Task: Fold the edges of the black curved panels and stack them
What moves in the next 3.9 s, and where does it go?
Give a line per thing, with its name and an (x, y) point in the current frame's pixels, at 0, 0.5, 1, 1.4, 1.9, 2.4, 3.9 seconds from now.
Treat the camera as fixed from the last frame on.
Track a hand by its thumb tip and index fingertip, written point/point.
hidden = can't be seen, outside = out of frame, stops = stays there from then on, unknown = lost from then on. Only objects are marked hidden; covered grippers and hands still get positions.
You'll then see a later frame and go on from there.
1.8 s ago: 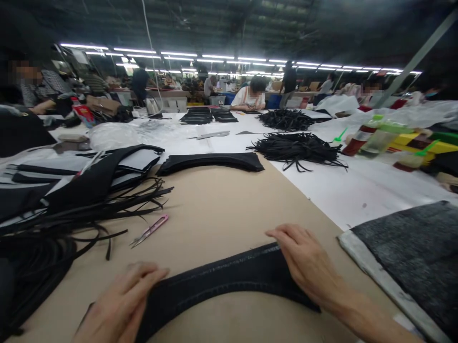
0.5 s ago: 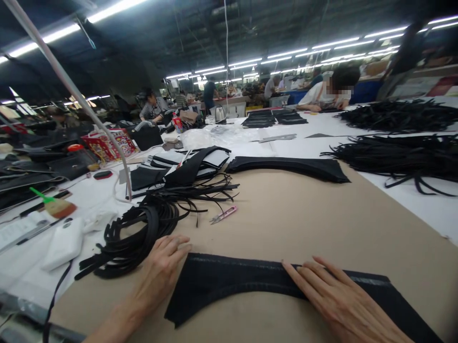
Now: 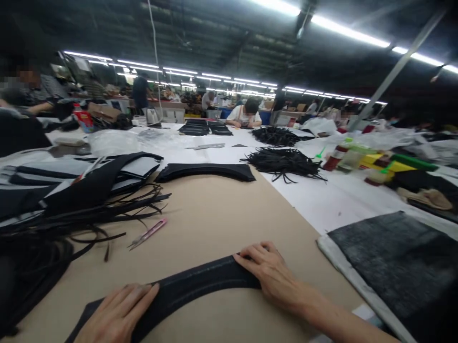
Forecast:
black curved panel: (197, 281) (205, 276) (209, 276) (205, 275) (207, 273) (207, 275) (189, 282)
right hand: (256, 267)/(232, 260) (276, 249)/(261, 244) (133, 296)/(133, 289) (135, 291)/(129, 291) (133, 289)/(126, 295) (131, 298)/(130, 304) (160, 291)/(163, 292)

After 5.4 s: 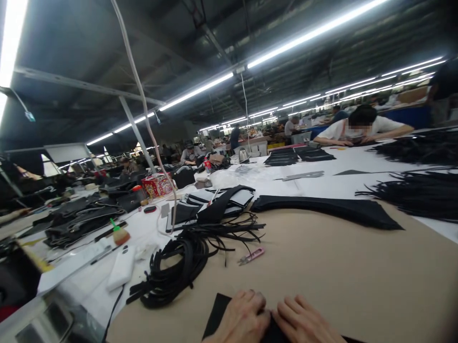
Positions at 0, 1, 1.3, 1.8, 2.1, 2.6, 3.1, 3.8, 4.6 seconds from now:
black curved panel: (290, 331) (297, 337) (304, 340) outside outside outside outside outside outside
left hand: (269, 320)/(265, 319) (270, 323)/(286, 315) (262, 326)/(287, 318) outside/(303, 327) (280, 341)/(308, 328) (289, 340)/(320, 334) outside/(332, 335) outside/(346, 342) outside
right hand: (287, 320)/(277, 322) (317, 334)/(301, 328) outside/(303, 333) outside outside outside outside outside outside

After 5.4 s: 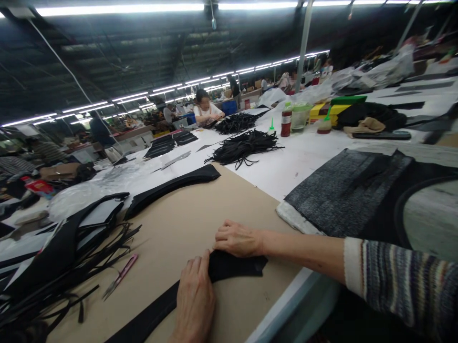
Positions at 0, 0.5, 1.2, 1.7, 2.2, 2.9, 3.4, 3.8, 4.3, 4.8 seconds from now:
black curved panel: (186, 285) (187, 284) (186, 287) (191, 282) (188, 284) (170, 299) (169, 298) (168, 301) (171, 295) (165, 225)
left hand: (199, 272)/(209, 253) (202, 272)/(215, 251) (205, 269)/(218, 249) (211, 262)/(227, 241) (214, 261)/(229, 241) (197, 279)/(205, 258) (167, 318)/(182, 283) outside/(119, 339) unknown
right hand: (221, 249)/(220, 251) (228, 248)/(229, 250) (236, 240)/(235, 243) (243, 237)/(238, 239) (248, 239)/(239, 240) (245, 237)/(232, 242) (200, 278)/(179, 283) (202, 281)/(178, 287) (211, 269)/(203, 262) (211, 208)/(209, 209)

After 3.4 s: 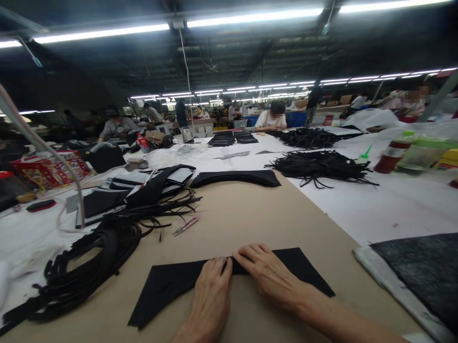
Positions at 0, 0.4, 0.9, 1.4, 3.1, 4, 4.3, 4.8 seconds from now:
black curved panel: (228, 266) (223, 267) (230, 265) (233, 207) (271, 179) stops
left hand: (219, 280)/(233, 261) (164, 280)/(182, 269) unknown
right hand: (256, 268)/(236, 259) (254, 271)/(232, 262) (265, 266)/(258, 256) (277, 213)/(273, 213) outside outside outside outside

